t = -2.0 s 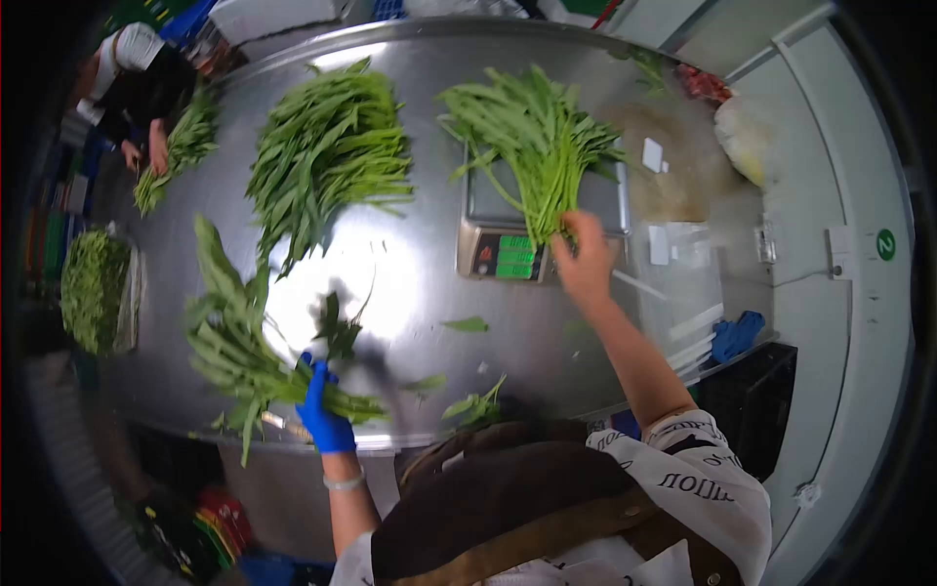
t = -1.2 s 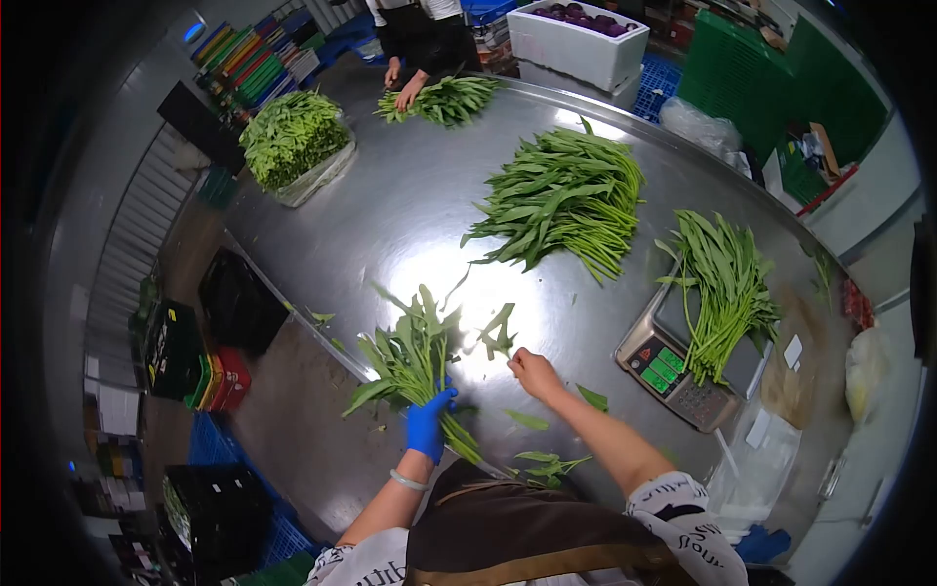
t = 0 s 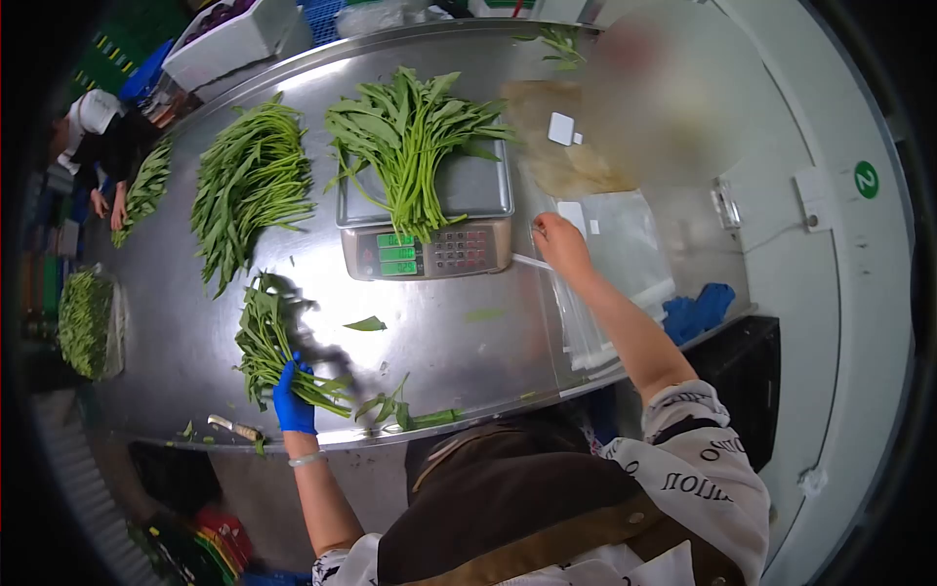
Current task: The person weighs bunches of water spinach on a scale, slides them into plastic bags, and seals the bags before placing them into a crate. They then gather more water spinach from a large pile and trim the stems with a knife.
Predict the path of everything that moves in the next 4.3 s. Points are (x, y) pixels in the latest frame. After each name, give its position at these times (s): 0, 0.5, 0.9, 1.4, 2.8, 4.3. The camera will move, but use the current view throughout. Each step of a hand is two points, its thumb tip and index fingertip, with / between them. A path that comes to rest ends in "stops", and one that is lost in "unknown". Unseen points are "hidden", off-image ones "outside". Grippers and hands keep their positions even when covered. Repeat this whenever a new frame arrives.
small water spinach bunch: (275, 352) (365, 310) (331, 307) (334, 324) (272, 321) (276, 334)
left hand: (290, 365)/(291, 354) (388, 347)/(378, 318) (364, 339)/(356, 313) (376, 343)/(358, 322) (294, 335)/(291, 328) (438, 318)/(435, 296)
right hand: (536, 233)/(540, 226) (411, 342)/(417, 327) (380, 346)/(387, 330) (381, 344)/(395, 329) (498, 170)/(505, 144) (560, 185)/(568, 177)

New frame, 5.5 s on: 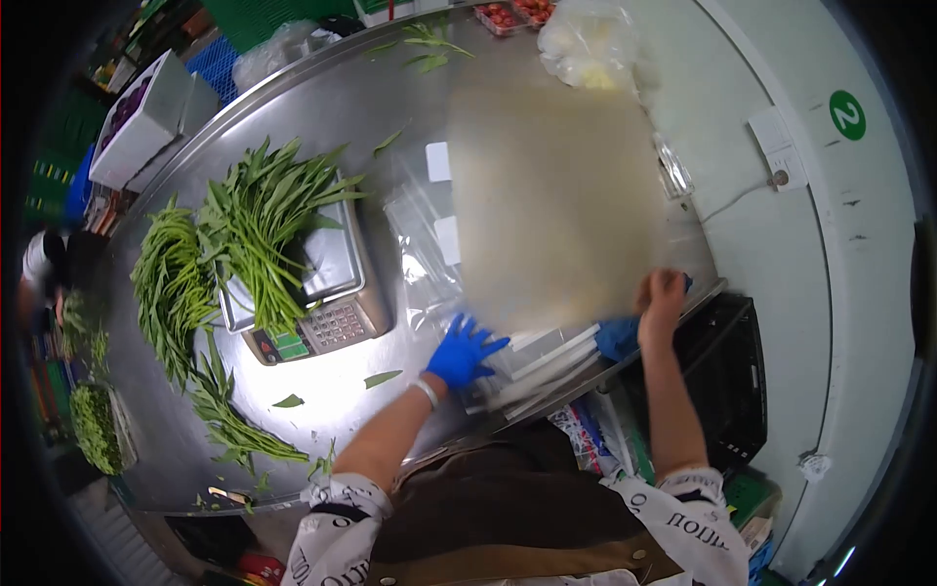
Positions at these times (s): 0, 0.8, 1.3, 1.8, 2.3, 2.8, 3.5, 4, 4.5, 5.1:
water spinach bunch: (266, 227) (266, 227) (260, 220) (490, 270) (475, 277) (487, 276) (488, 267) (492, 280) (492, 280) (479, 302)
yellowish plastic sheet: (553, 205) (495, 351) (495, 351) (495, 351) (495, 351) (495, 351) (495, 351) (495, 351) (542, 346) (496, 371)
left hand: (497, 372)/(504, 339) (219, 283)/(231, 285) (259, 268)/(238, 258) (479, 333)/(447, 307) (426, 338)/(416, 319) (426, 284)/(423, 279) (436, 295)/(439, 287) (412, 357)/(407, 338) (443, 351)/(445, 337) (437, 363)/(433, 360)
right hand: (658, 270)/(658, 272) (302, 258)/(318, 252) (255, 271)/(276, 241) (493, 327)/(503, 316) (444, 321)/(435, 308) (431, 277)/(436, 270) (414, 345)/(429, 344) (561, 373)/(563, 363) (579, 327)/(573, 321) (491, 383)/(493, 381)

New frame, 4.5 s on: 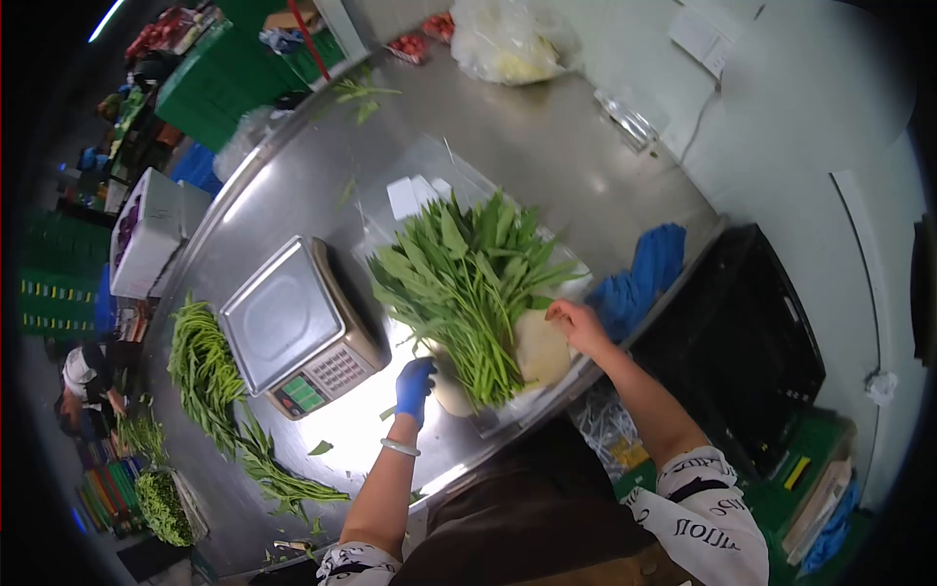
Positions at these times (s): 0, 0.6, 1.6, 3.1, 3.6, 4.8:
water spinach bunch: (471, 293) (450, 317) (487, 363) (566, 430) (550, 421) (497, 439)
yellowish plastic sheet: (498, 344) (438, 358) (474, 381) (552, 419) (526, 378) (459, 359)
clear plastic bag with label: hidden hidden (418, 316) (461, 389) (465, 372) (427, 409)
left hand: (432, 373)/(433, 359) (421, 384)/(420, 382) (438, 434)/(418, 408) (492, 372)/(491, 361) (504, 375)/(500, 341) (428, 465)/(438, 441)
right hand: (561, 315)/(552, 310) (460, 392)/(462, 389) (466, 412)/(434, 383) (537, 393)/(522, 409) (533, 372)/(514, 379) (499, 437)/(513, 433)

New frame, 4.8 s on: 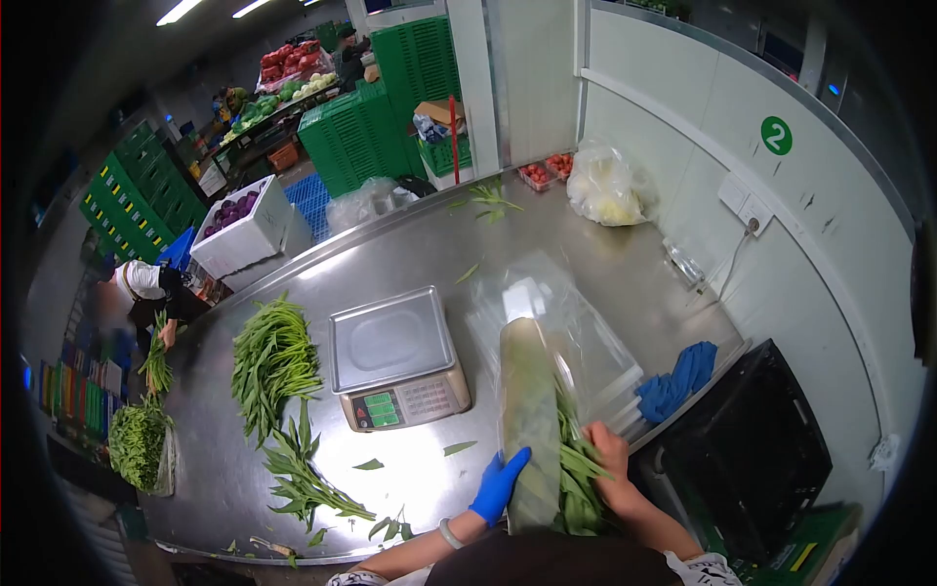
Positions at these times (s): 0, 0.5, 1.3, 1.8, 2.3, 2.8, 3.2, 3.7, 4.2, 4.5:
water spinach bunch: (564, 461) (539, 457) (539, 424) (521, 444) (505, 462) (509, 475) (542, 481) (544, 486) (535, 486) (541, 490)
yellowish plastic sheet: (530, 418) (530, 431) (537, 413) (565, 380) (625, 259) (570, 366) stops
clear plastic bag with label: (539, 403) (536, 439) (532, 439) (505, 450) (505, 470) (517, 461) (544, 489) (549, 493) stops
left hand: (521, 453)/(525, 446) (491, 484)/(496, 481) (484, 446)/(502, 458) (491, 449)/(508, 465) (481, 476)/(496, 491) (425, 439)/(451, 436) (510, 560)/(511, 560) (510, 559)/(518, 557) (504, 564)/(510, 558) (502, 561)/(507, 544)
right hand: (580, 438)/(590, 438) (578, 460)/(593, 461) (549, 454)/(558, 441) (549, 460)/(560, 451) (643, 400)/(633, 369) (625, 390)/(616, 380) (600, 525)/(597, 518) (529, 571)/(530, 568) (623, 581)/(624, 575) (607, 542)/(601, 535)

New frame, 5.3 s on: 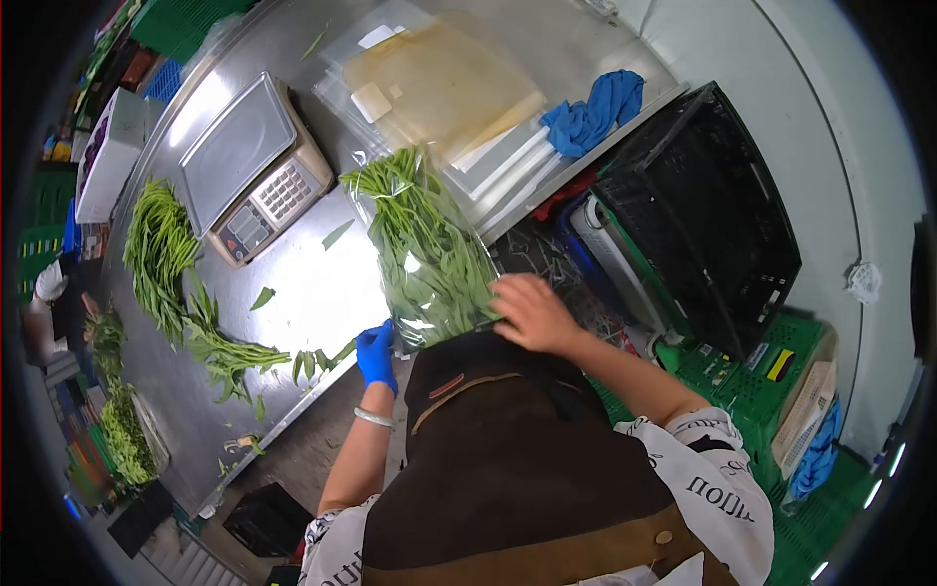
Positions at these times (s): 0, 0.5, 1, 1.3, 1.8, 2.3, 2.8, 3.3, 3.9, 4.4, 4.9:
water spinach bunch: (422, 252) (398, 229) (621, 115) (690, 165) (703, 178) (684, 162) (673, 177) hidden hidden hidden hidden
small water spinach bunch: (223, 352) (223, 352) (223, 352) (223, 352) (223, 352) (223, 352) (227, 354) (237, 342) (176, 397) (186, 305) hidden
large pile of water spinach: (158, 249) (158, 249) (158, 249) (158, 249) (158, 249) (158, 249) (158, 249) (158, 249) (158, 249) (161, 248) (186, 297)
clear plastic bag with label: (422, 252) (398, 229) (621, 115) (690, 165) (703, 178) (684, 162) (673, 177) hidden hidden hidden hidden
left hand: (385, 320)/(389, 329) (334, 296)/(325, 275) (538, 136)/(526, 116) (637, 130)/(630, 116) (603, 210)/(601, 204) (498, 256)/(500, 252) (287, 366)/(287, 363) (245, 357)/(251, 353) (156, 348)/(157, 340) (165, 274)/(167, 267) (191, 319)/(193, 317)
right hand: (502, 319)/(494, 298) (492, 228)/(478, 205) (638, 184)/(646, 139) (676, 229)/(677, 201) (696, 197)/(689, 191) (667, 195)/(672, 184) (515, 137)/(510, 126) (256, 350)/(256, 341) (153, 279)/(144, 261) (147, 212)/(147, 189) (181, 293)/(176, 275)

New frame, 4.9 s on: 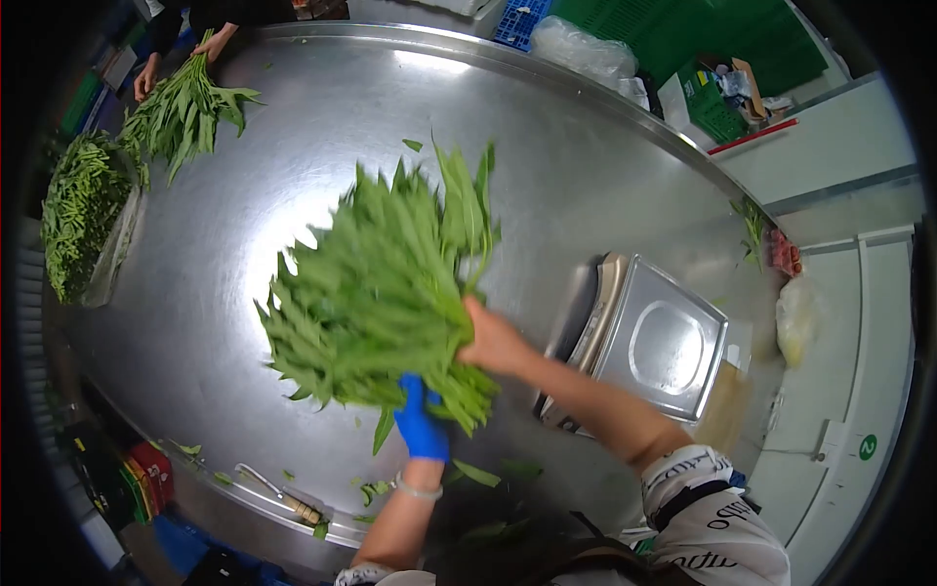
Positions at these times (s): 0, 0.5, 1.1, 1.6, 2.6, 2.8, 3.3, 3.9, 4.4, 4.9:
large pile of water spinach: (388, 293) (375, 423) (362, 387) stops
water spinach bunch: hidden (441, 343) (471, 324) (481, 307) (534, 330) (554, 343) (763, 313) (712, 355) (686, 337) (659, 324)
left hand: (417, 384)/(413, 374) (392, 495)/(393, 479) (478, 429)/(467, 409) (489, 391)/(460, 366) (507, 402)/(495, 374) (539, 429)/(528, 397) (711, 389)/(706, 359) (644, 433)/(635, 402) (512, 484)/(512, 474) (502, 468)/(506, 461)
right hand: (453, 354)/(457, 307) (503, 381)/(503, 368) (522, 365)/(515, 359) (532, 360)/(528, 353) (525, 405)/(540, 368) (552, 422)/(576, 380) (726, 400)/(748, 379) (701, 434)/(726, 415) (755, 307)/(754, 301) (702, 274)/(703, 272)

